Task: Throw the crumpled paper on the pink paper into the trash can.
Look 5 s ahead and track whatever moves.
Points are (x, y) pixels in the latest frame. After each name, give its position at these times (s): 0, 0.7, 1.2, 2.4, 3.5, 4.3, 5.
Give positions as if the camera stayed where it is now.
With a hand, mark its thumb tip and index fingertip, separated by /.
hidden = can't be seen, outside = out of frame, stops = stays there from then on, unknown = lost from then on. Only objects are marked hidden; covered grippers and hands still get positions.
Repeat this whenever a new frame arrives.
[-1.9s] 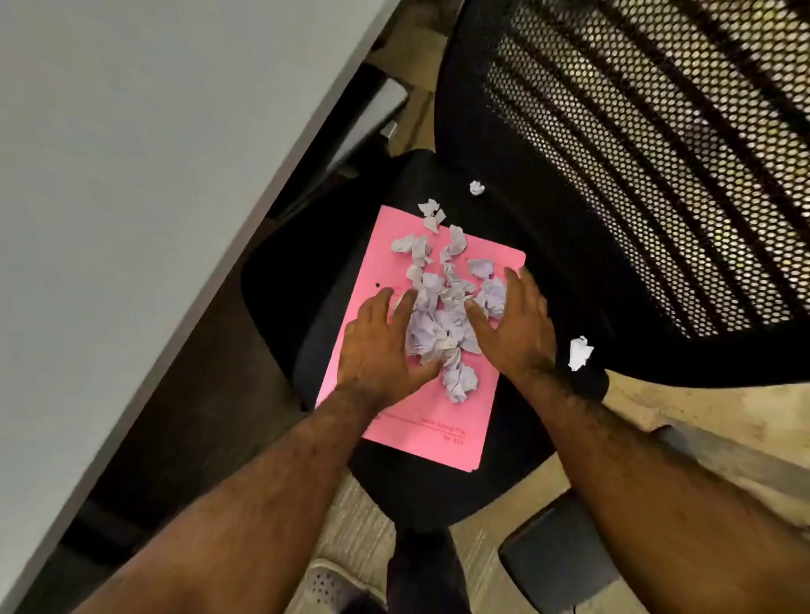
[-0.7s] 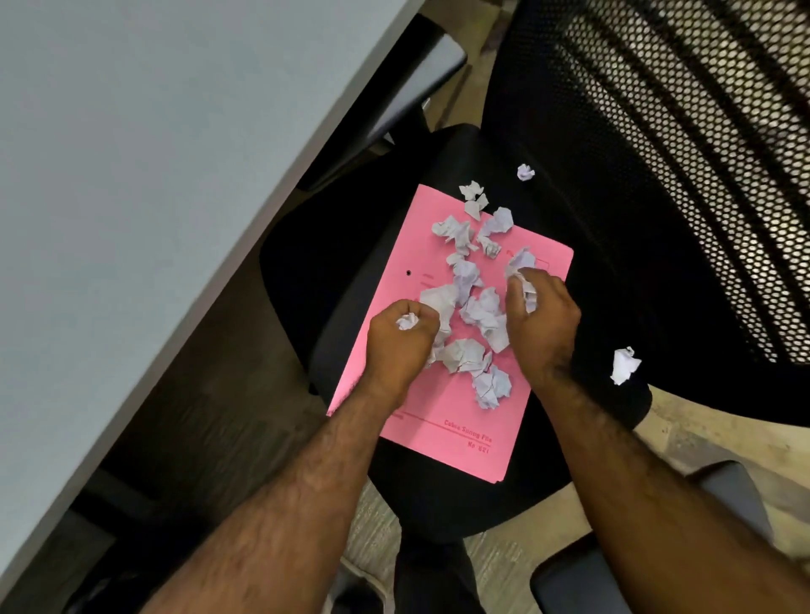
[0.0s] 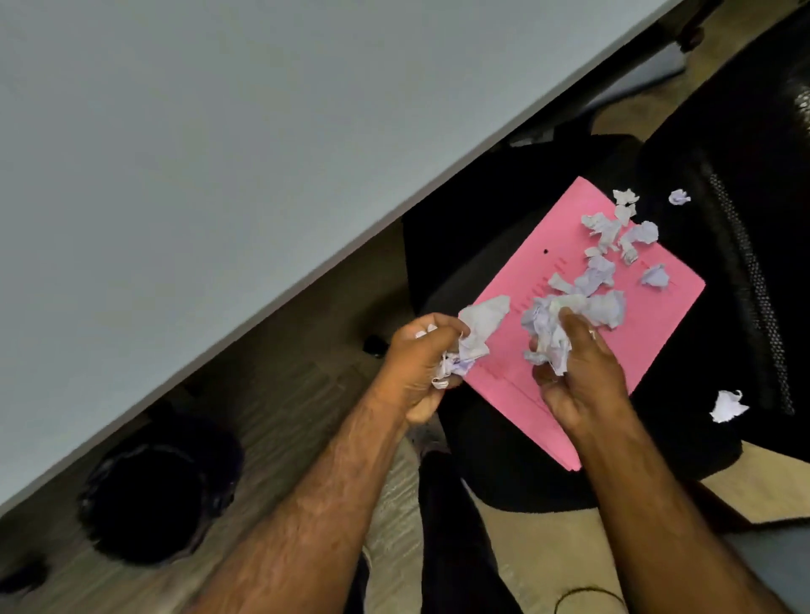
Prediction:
bunch of crumpled paper: (466, 339) (124, 559) (120, 540) (75, 568) hidden hidden hidden
bunch of crumpled paper: (552, 332) (191, 494) (123, 492) (92, 548) hidden hidden hidden
bunch of crumpled paper: (588, 361) (588, 361) (588, 361) (588, 361) (588, 361) (581, 330) (557, 336)
bunch of crumpled paper: (602, 238) (602, 238) (602, 238) (602, 238) (602, 238) (602, 238) (614, 278)
left hand: (455, 347)/(468, 340) (137, 565)/(125, 564) (113, 537)/(109, 543) (133, 563)/(118, 542) (425, 445)/(405, 373) (628, 369)/(596, 299) (579, 369)/(579, 344)
right hand: (556, 313)/(554, 311) (179, 481)/(180, 483) (111, 499)/(114, 485) (97, 568)/(122, 525) (434, 404)/(464, 340) (585, 254)/(623, 200) (585, 283)/(598, 283)

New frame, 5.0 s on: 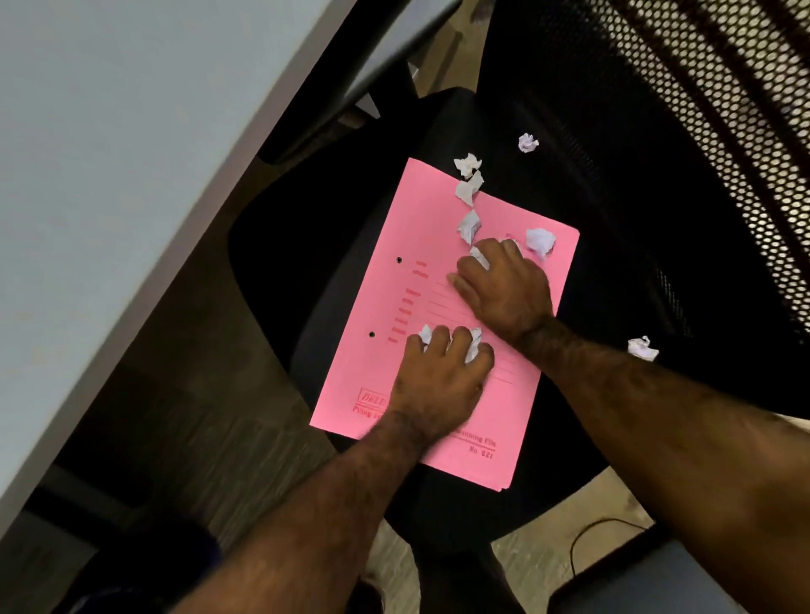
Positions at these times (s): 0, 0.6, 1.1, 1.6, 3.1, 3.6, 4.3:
bunch of crumpled paper: (451, 342) (354, 355) outside outside hidden hidden hidden
bunch of crumpled paper: (486, 260) (447, 278) (162, 508) outside hidden hidden hidden
left hand: (481, 374)/(474, 345) (371, 369)/(368, 357) outside outside outside outside outside/(204, 546)
right hand: (458, 276)/(473, 269) (387, 305)/(412, 301) (93, 599)/(129, 570) outside outside outside outside/(236, 543)

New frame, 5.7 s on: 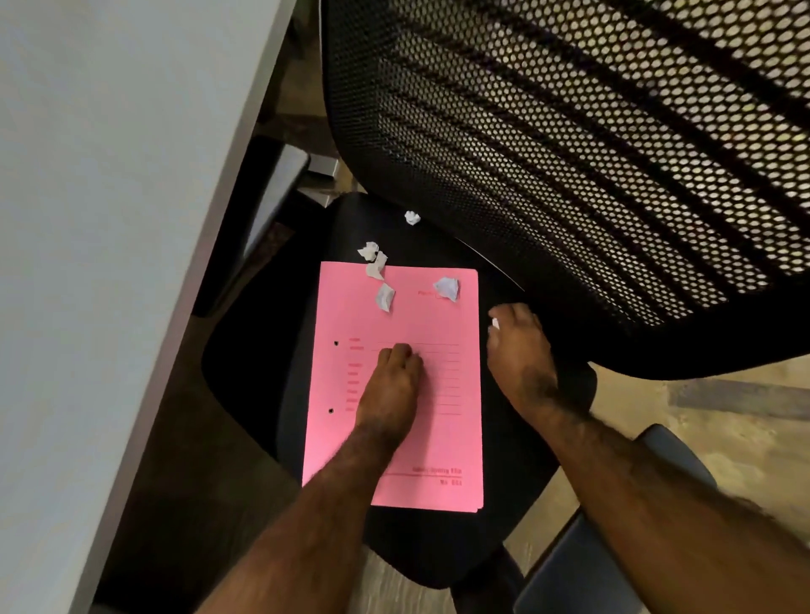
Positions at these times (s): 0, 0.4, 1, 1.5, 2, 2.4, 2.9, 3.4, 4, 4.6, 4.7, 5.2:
small crumpled paper ball: (413, 218) (413, 218) (413, 218) (418, 217) (400, 248) (383, 279) (194, 579) hidden hidden hidden hidden hidden
crumpled paper scraps: (372, 260) (372, 260) hidden hidden hidden hidden outside outside hidden hidden hidden hidden
crumpled white paper piece: (408, 354) (343, 257) hidden hidden hidden hidden hidden hidden hidden hidden hidden hidden
left hand: (425, 367)/(425, 356) (373, 281)/(354, 274) (389, 237)/(382, 229) (400, 274)/(387, 281) (400, 296)/(397, 293) (335, 306)/(341, 330) (165, 611)/outside outside outside outside outside outside
right hand: (492, 334)/(496, 312) (442, 302)/(437, 269) (431, 268)/(415, 230) (414, 234)/(414, 210) (408, 230)/(416, 218) (363, 264)/(379, 270) (177, 583)/(184, 559) outside outside outside outside outside

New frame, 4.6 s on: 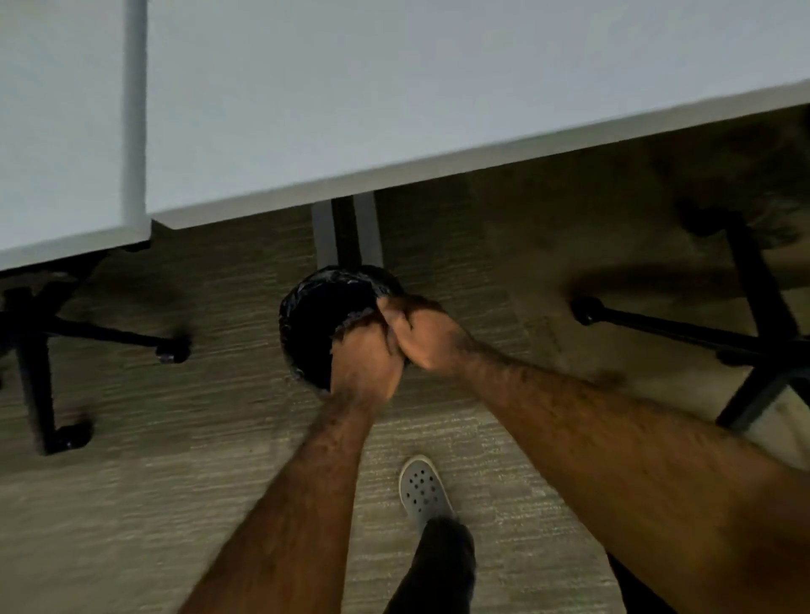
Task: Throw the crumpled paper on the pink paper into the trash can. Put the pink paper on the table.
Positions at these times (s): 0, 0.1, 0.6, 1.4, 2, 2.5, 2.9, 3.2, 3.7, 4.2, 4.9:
left hand: (391, 322)/(390, 331) (421, 308)/(417, 331) outside/(782, 287) outside outside outside outside unknown
right hand: (382, 298)/(384, 324) (421, 278)/(415, 312) outside/(778, 240) outside outside outside unknown

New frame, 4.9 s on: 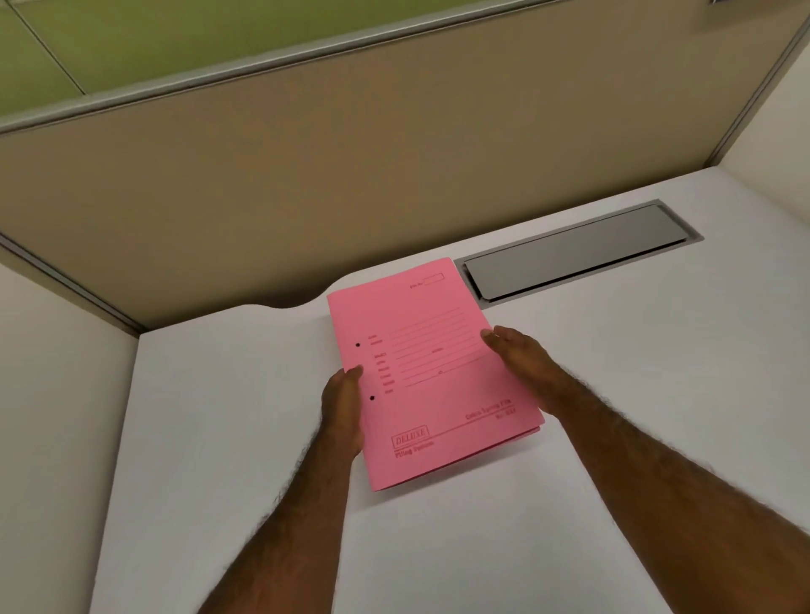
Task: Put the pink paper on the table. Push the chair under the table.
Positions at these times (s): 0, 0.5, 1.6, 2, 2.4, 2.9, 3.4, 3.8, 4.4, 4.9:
pink paper folder: (428, 367) (417, 338) (419, 349) stops
left hand: (366, 366)/(376, 367) (375, 340)/(367, 345) outside outside unknown
right hand: (484, 326)/(482, 339) (471, 312)/(485, 313) outside/(536, 604) outside unknown

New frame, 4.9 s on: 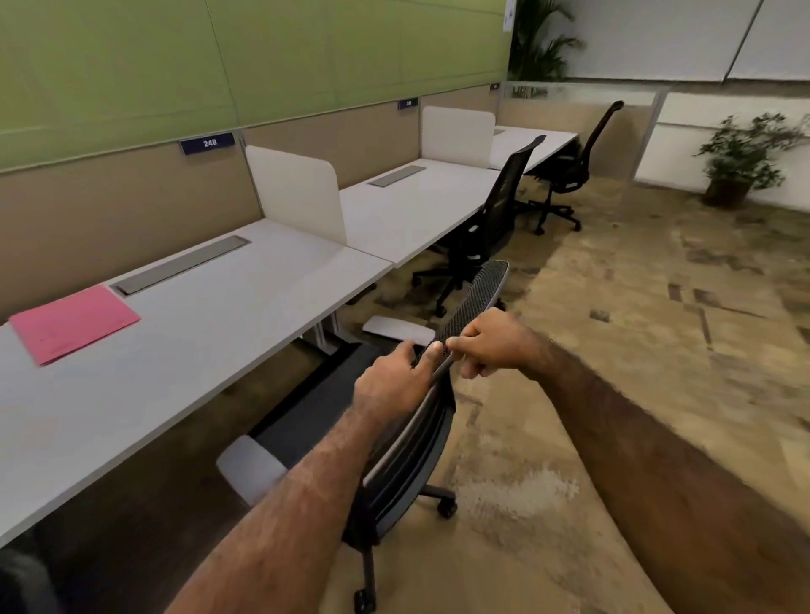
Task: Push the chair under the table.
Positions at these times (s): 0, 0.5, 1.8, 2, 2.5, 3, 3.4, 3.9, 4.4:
black mesh office chair: (399, 437) (367, 445) (295, 458) (281, 454) (247, 440) (213, 426) (185, 418) (160, 411) (153, 411)
left hand: (438, 340)/(419, 347) (330, 373)/(316, 419) (127, 417)/(134, 423) (95, 422)/(60, 418) (36, 419)/outside outside outside outside outside
right hand: (451, 339)/(461, 363) (475, 300)/(489, 307) (412, 270)/(396, 287) (398, 264)/(388, 271) (341, 260)/(338, 265) (283, 265)/(288, 270) (249, 268)/(255, 266) (231, 278)/(236, 271) (213, 263)/(233, 278)

